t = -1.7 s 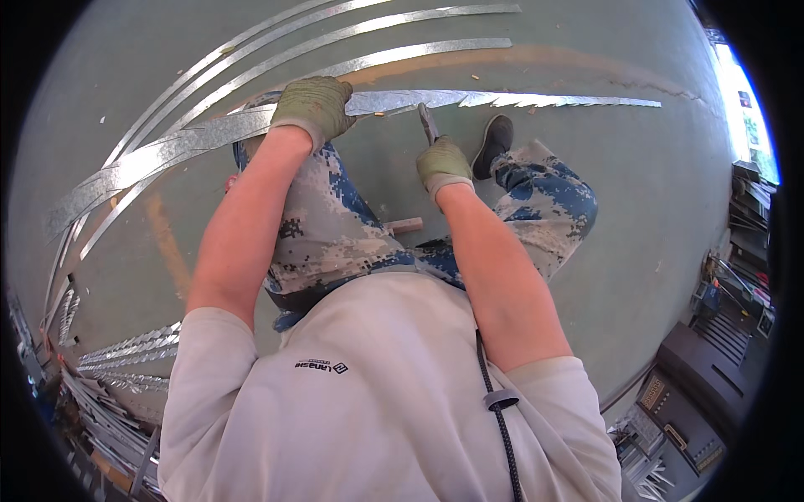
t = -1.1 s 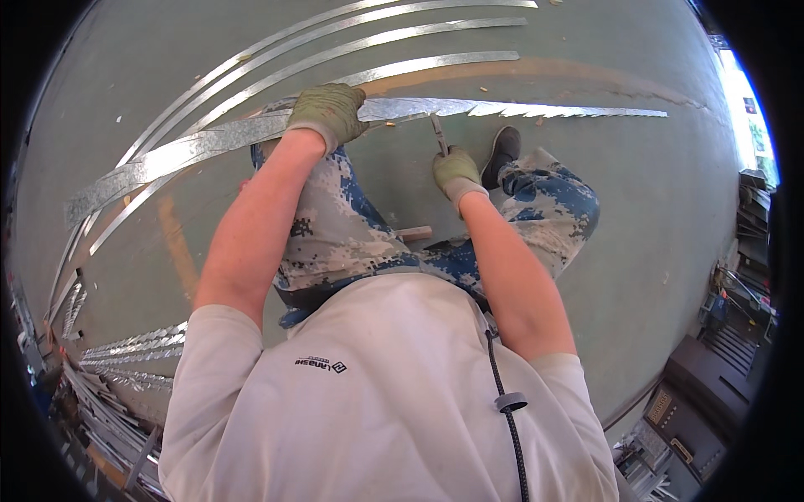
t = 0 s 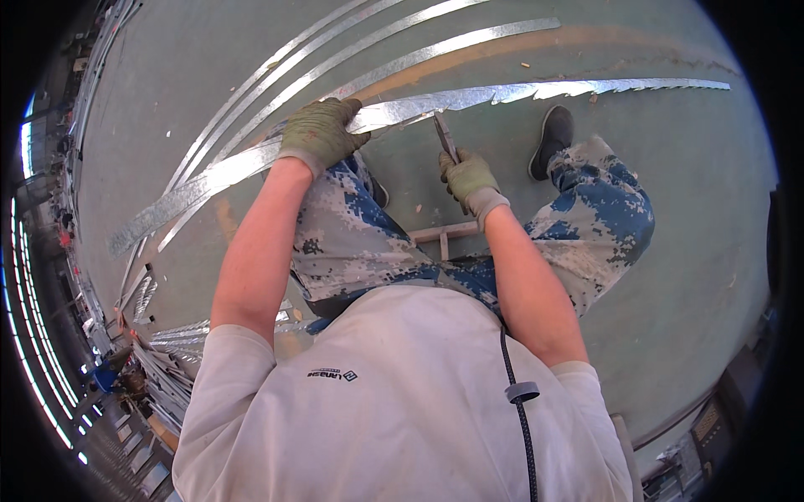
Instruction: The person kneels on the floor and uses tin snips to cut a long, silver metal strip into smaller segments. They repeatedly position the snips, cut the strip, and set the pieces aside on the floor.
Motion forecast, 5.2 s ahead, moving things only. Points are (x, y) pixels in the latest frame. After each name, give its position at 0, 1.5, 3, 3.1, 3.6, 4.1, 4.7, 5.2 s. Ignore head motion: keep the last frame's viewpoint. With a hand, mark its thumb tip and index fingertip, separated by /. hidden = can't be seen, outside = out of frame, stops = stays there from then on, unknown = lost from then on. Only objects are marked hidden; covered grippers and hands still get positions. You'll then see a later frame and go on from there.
long notched silver metal strip: (410, 107) (412, 110) (419, 102) (419, 103) (420, 102) (422, 101) (422, 106) (436, 108)
metal pliers-style snips: (448, 144) (443, 146) (456, 135) (458, 136) (465, 131) (469, 124) (470, 153) (449, 168)
left hand: (365, 138)/(356, 108) (351, 149)/(343, 117) (366, 136)/(358, 105) (368, 136)/(358, 106) (375, 129)/(359, 111) (378, 127)/(365, 110) (374, 133)/(366, 110) (408, 135)/(400, 107)
right hand: (438, 155)/(443, 160) (444, 152)/(428, 171) (456, 156)/(467, 142) (457, 155)/(469, 141) (458, 153)/(464, 154) (467, 151)/(476, 146) (456, 172)/(461, 172) (438, 190)/(440, 174)

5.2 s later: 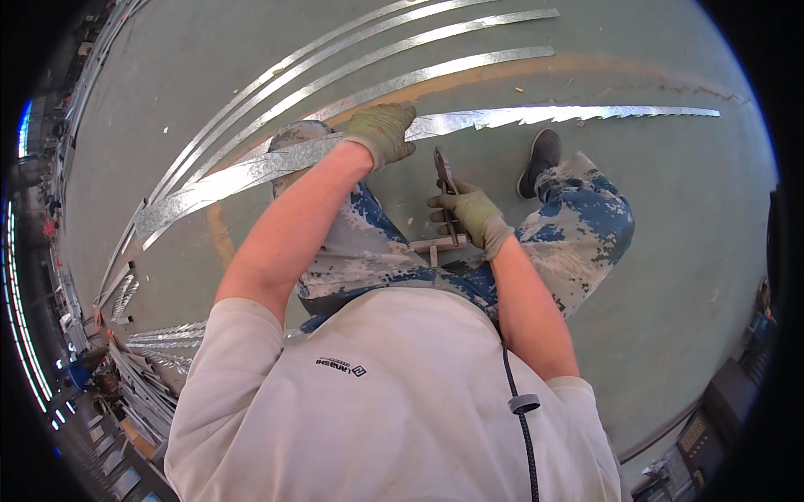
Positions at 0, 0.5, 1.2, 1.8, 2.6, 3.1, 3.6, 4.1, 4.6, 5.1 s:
metal pliers-style snips: (445, 179) (439, 171) (441, 166) (455, 158) (453, 165) (428, 174) (424, 175) (424, 174) (427, 170) (429, 166)
left hand: (410, 146)/(403, 120) (411, 146)/(396, 123) (413, 147)/(400, 127) (416, 146)/(409, 129) (416, 132)/(410, 120) (403, 127)/(403, 122) (401, 129)/(398, 122) (390, 132)/(390, 127) (385, 133)/(387, 129) (344, 131)/(332, 98)
right hand: (435, 198)/(436, 185) (430, 191)/(427, 186) (428, 185)/(425, 180) (449, 183)/(461, 178) (446, 183)/(452, 180) (421, 185)/(420, 191) (416, 185)/(414, 196) (421, 182)/(407, 193) (431, 180)/(411, 193) (430, 174)/(409, 185)

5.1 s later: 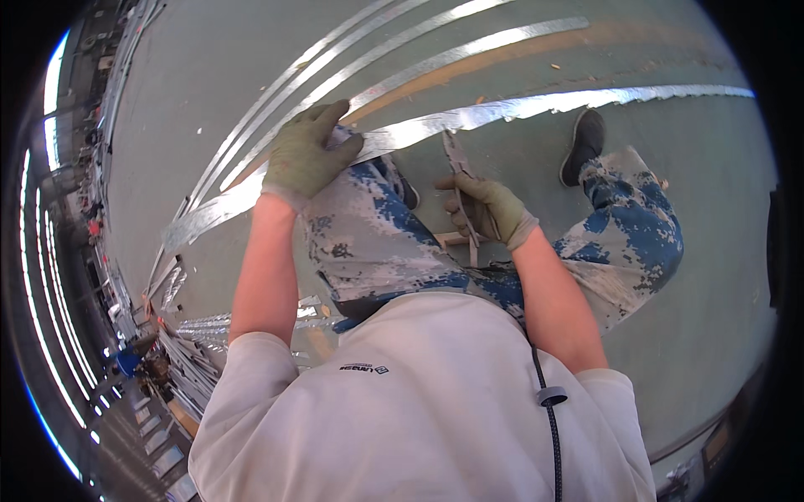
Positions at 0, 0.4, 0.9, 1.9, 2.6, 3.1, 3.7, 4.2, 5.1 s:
long notched silver metal strip: (471, 117) (487, 107) (501, 108) (506, 112) (507, 112) (504, 112) (509, 112) (522, 113) (509, 120)
metal pliers-style snips: (460, 166) (474, 156) (488, 163) (481, 160) (484, 162) (478, 164) (487, 156) (513, 144) (479, 171)
left hand: (359, 140)/(343, 102) (306, 187)/(283, 147) (386, 154)/(369, 120) (441, 143)/(432, 115) (444, 145)/(435, 120) (441, 143)/(431, 122) (441, 136)/(443, 115) (453, 130)/(455, 116) (429, 144)/(440, 119)
right hand: (461, 175)/(440, 187) (478, 168)/(454, 175) (475, 170)/(472, 173) (474, 173)/(471, 185) (474, 175)/(472, 180) (464, 182)/(461, 185) (474, 182)/(474, 186) (522, 171)/(532, 166) (469, 186)/(473, 190)

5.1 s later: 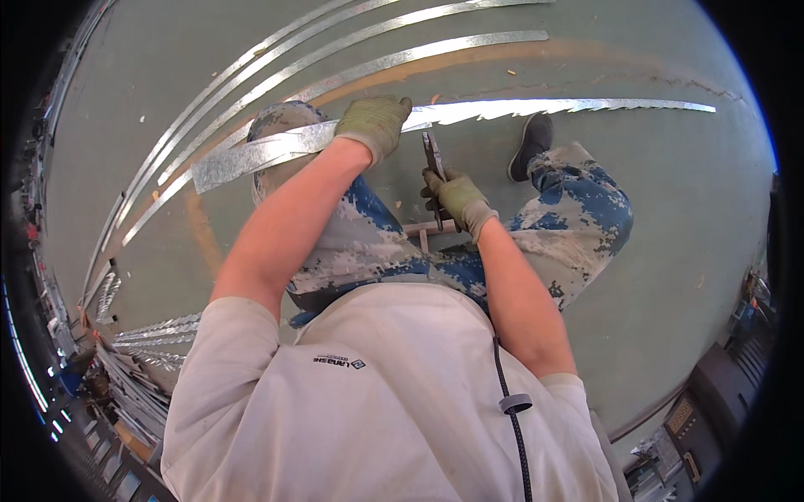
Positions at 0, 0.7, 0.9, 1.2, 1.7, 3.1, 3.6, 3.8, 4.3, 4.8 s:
long notched silver metal strip: (467, 110) (461, 111) (459, 111) (460, 110) (464, 107) (484, 97) stops
metal pliers-style snips: (433, 159) (424, 155) (424, 156) (425, 157) (420, 156) (416, 149) (420, 146) (421, 146) (426, 140) (450, 128)
left hand: (389, 129)/(401, 107) (385, 135)/(397, 105) (385, 134)/(396, 104) (379, 141)/(390, 108) (378, 138)/(387, 105) (375, 124)/(369, 103) (378, 119)/(373, 104) (379, 121)/(374, 106) (381, 120)/(377, 103) (395, 110)/(391, 100)
right hand: (424, 173)/(425, 179) (416, 168)/(411, 177) (417, 166)/(410, 177) (424, 162)/(407, 177) (418, 158)/(398, 176) (406, 163)/(404, 171) (410, 158)/(407, 168) (407, 162)/(409, 169) (409, 167)/(414, 166) (458, 152)/(466, 146)

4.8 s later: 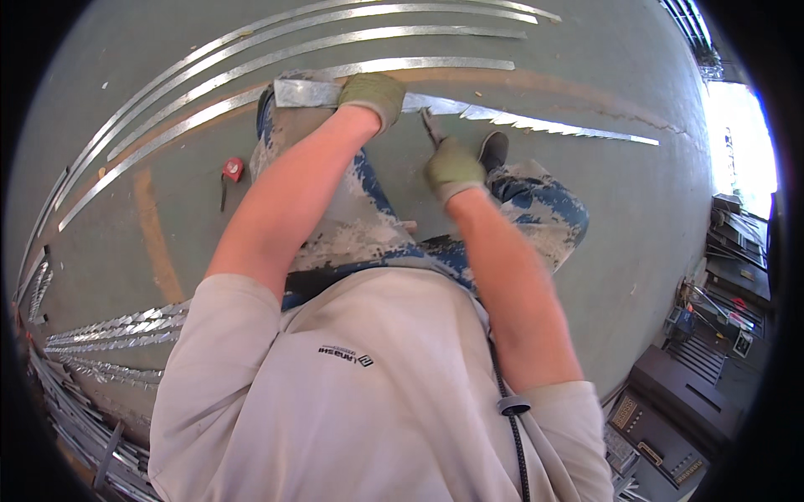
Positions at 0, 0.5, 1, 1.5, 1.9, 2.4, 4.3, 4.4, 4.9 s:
long notched silver metal strip: (476, 112) (473, 115) (470, 113) (468, 114) (466, 113) (464, 114) (504, 105) stops
metal pliers-style snips: (433, 132) (424, 139) (397, 154) (394, 150) (398, 149) (406, 149) (413, 141) stops
left hand: (391, 107)/(386, 98) (387, 119)/(384, 103) (375, 123)/(377, 99) (372, 124)/(375, 94) (392, 110)/(374, 94) (385, 97)/(367, 93) (372, 85)/(375, 94) (373, 86)/(378, 95) (380, 88)/(384, 97)
right hand: (439, 153)/(444, 150) (423, 162)/(427, 159) (389, 167)/(382, 169) (386, 161)/(377, 170) (391, 159)/(379, 169) (410, 156)/(389, 170) (407, 152)/(395, 154) stops

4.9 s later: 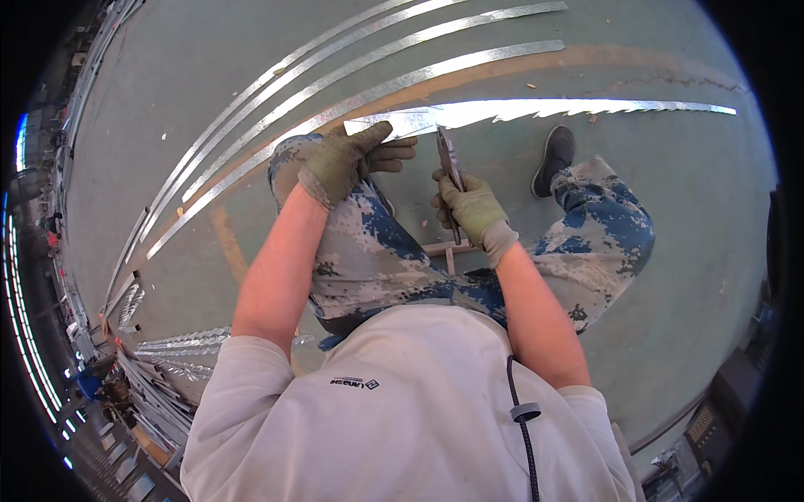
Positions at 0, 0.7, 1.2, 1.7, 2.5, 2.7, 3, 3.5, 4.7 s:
long notched silver metal strip: (545, 107) (547, 103) (556, 106) (566, 118) (559, 107) (559, 107) (548, 104) (546, 105) (559, 113)
metal pliers-style snips: (448, 162) (468, 153) (497, 136) (497, 146) (459, 163) (458, 162) (455, 163) (452, 162) (423, 181)
left hand: (386, 125)/(399, 130) (395, 119)/(410, 123) (423, 102)/(438, 105) (440, 107)/(441, 112) (412, 115)/(410, 123) (407, 110)/(404, 117) (396, 112)/(405, 124) (385, 111)/(408, 126) (392, 102)/(408, 118)
right hand: (436, 178)/(433, 181) (451, 181)/(454, 184) (495, 170)/(505, 164) (492, 173)/(502, 169) (450, 176)/(441, 184) (449, 176)/(440, 187) (449, 177)/(434, 191) (451, 173)/(429, 187) (414, 203)/(405, 200)

